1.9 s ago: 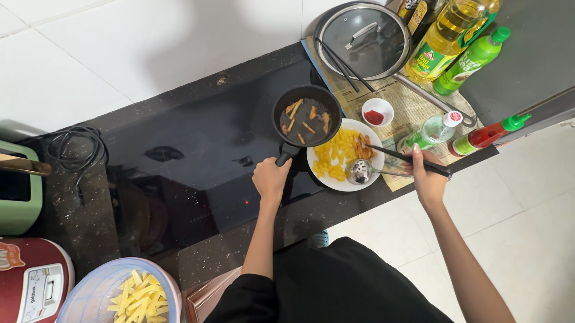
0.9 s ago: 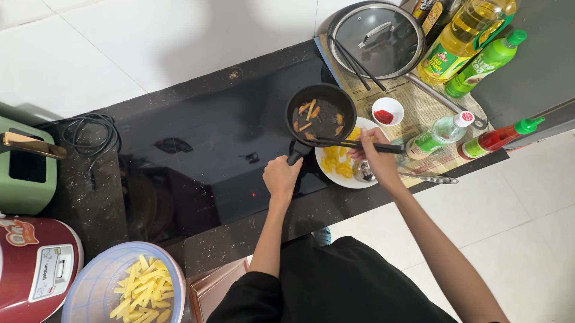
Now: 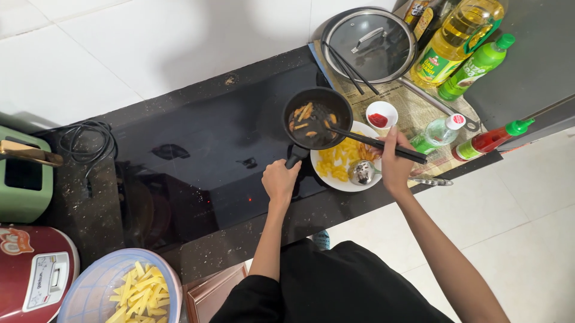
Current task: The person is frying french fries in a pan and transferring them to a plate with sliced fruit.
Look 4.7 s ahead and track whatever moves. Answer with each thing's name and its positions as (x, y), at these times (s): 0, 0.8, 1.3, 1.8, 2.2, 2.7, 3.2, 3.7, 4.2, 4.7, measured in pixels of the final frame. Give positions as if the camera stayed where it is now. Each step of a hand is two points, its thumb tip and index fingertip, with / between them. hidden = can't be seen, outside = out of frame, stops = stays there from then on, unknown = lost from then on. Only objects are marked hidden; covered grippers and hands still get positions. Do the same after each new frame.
small black frying pan: (317, 118) (308, 120) (300, 123) (294, 128) (293, 127) (289, 124) (291, 127) (296, 126) (299, 125) (304, 126)
pair of black chopsticks: (376, 144) (406, 160) (397, 158) (379, 149) (332, 133) (306, 134) (345, 136) (425, 175) (364, 153) (346, 151)
left hand: (299, 163)/(285, 167) (292, 163)/(279, 166) (288, 166)/(273, 169) (284, 170)/(272, 174) (282, 170)/(269, 174) (279, 169)/(269, 179) (282, 170)/(270, 175) (284, 169)/(270, 171) (285, 169)/(272, 172) (287, 170)/(275, 177)
right hand: (392, 130)/(378, 141) (414, 150)/(402, 155) (402, 151)/(393, 155) (395, 137)/(378, 144) (339, 121)/(331, 131) (302, 125)/(308, 135) (357, 125)/(345, 134) (427, 167)/(425, 169) (371, 146)/(360, 149) (341, 148)/(348, 151)

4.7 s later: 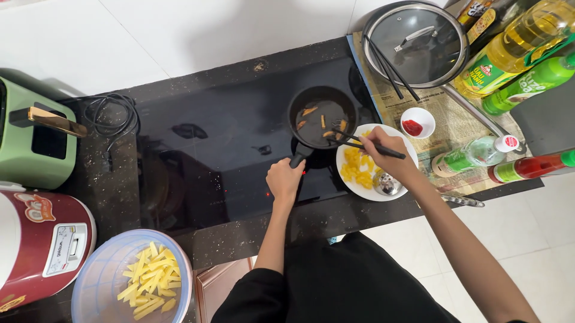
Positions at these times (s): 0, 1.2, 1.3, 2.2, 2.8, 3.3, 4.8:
small black frying pan: (323, 118) (327, 121) (328, 122) (335, 122) (336, 122) (335, 120) (327, 119)
pair of black chopsticks: (367, 144) (339, 153) (339, 152) (394, 140) (388, 145) (375, 140) (426, 161)
right hand: (362, 141)/(369, 144) (330, 158)/(338, 151) (331, 153)/(342, 153) (400, 132)/(390, 137) (387, 139)/(383, 142) (378, 128)/(374, 134) (433, 147)/(422, 158)

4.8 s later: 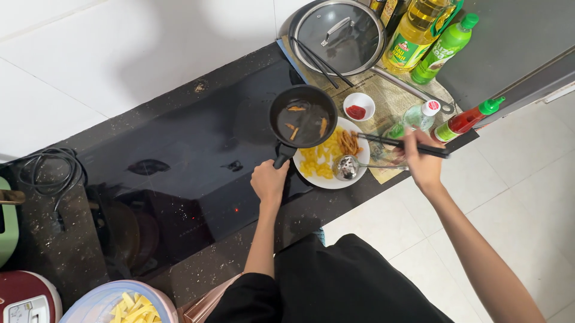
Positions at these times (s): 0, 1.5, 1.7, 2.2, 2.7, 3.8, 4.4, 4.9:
pair of black chopsticks: (402, 144) (345, 122) (349, 119) (382, 127) (392, 139) (350, 135) (381, 126) (398, 141)
thin golden french fry: (294, 134) (294, 134) (294, 134) (294, 134) (294, 134) (305, 135) (316, 110) hidden
short browned french fry: (323, 125) (319, 109) (317, 105) (336, 107) hidden hidden hidden hidden
right hand: (407, 130)/(399, 142) (342, 111)/(347, 121) (349, 107)/(350, 119) (393, 113)/(382, 127) (398, 129)/(390, 135) (343, 130)/(346, 132) (393, 109)/(379, 122) (405, 127)/(396, 137)

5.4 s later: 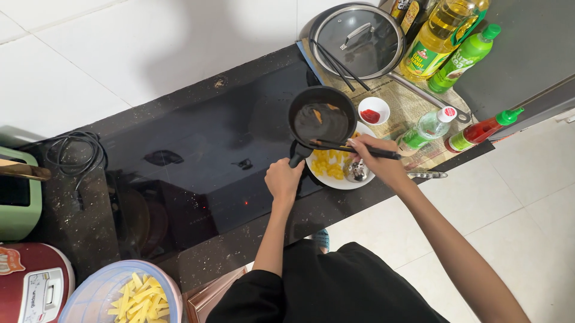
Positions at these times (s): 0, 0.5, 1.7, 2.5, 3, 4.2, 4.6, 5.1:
pair of black chopsticks: (358, 150) (356, 143) (421, 146) (386, 138) (352, 133) (361, 132) (371, 134) (370, 129)
browned french fry: (317, 115) (317, 115) (317, 115) (317, 115) (317, 115) (333, 118) (321, 115) (326, 113)
right hand: (353, 144)/(349, 144) (353, 131)/(356, 144) (439, 131)/(421, 144) (398, 128)/(385, 134) (353, 120)/(350, 130) (361, 119)/(365, 133) (365, 129)/(364, 130) (377, 114)/(368, 126)

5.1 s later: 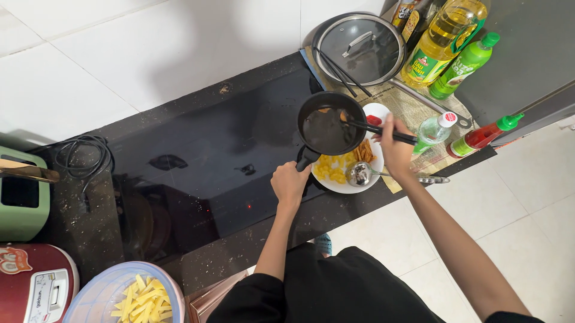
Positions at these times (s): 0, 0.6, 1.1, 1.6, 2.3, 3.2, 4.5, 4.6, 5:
small black frying pan: (332, 124) (329, 121) (330, 120) (331, 123) (333, 125) (333, 128) (317, 120) stops
pair of black chopsticks: (381, 131) (406, 137) (414, 152) (367, 134) (367, 122) (347, 141) (413, 146) (412, 145) (422, 152)
left hand: (309, 166)/(295, 170) (307, 165)/(294, 167) (308, 163)/(294, 167) (308, 166)/(294, 171) (310, 167)/(297, 172) (309, 169)/(298, 174) (296, 163)/(282, 165) stops
right hand: (388, 116)/(379, 128) (427, 124)/(406, 135) (426, 142)/(416, 150) (354, 139)/(359, 134) (370, 111)/(366, 119) (338, 138)/(345, 136) (425, 132)/(412, 139) (425, 134)/(412, 141) (438, 139)/(421, 148)

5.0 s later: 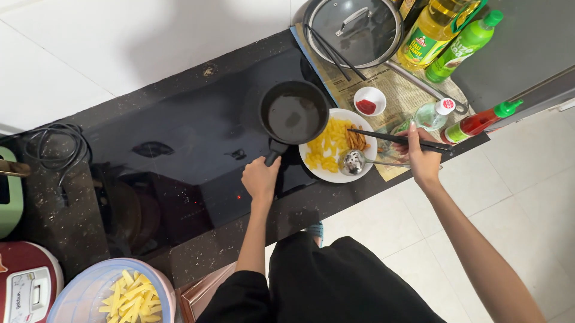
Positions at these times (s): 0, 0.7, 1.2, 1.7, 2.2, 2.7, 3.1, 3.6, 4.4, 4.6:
small black frying pan: (294, 112) (284, 114) (281, 113) (273, 113) (271, 112) (267, 116) (268, 121) (276, 115) stops
pair of black chopsticks: (400, 140) (409, 150) (389, 159) (392, 166) (388, 162) (393, 152) (386, 144) (381, 156) (386, 147) (388, 146)
left hand: (278, 158)/(264, 163) (272, 160)/(260, 164) (270, 160)/(259, 167) (264, 161)/(253, 170) (262, 161)/(253, 173) (261, 164)/(250, 171) (262, 165)/(249, 170) (254, 159)/(239, 156) (286, 196)/(262, 191) (281, 197)/(262, 188)
right hand: (414, 126)/(399, 136) (427, 138)/(411, 145) (387, 156)/(389, 157) (387, 163)/(394, 166) (385, 160)/(389, 159) (394, 144)/(390, 146) (393, 133)/(384, 141) (384, 150)/(378, 154) (395, 138)/(384, 145) (400, 136)/(386, 143)

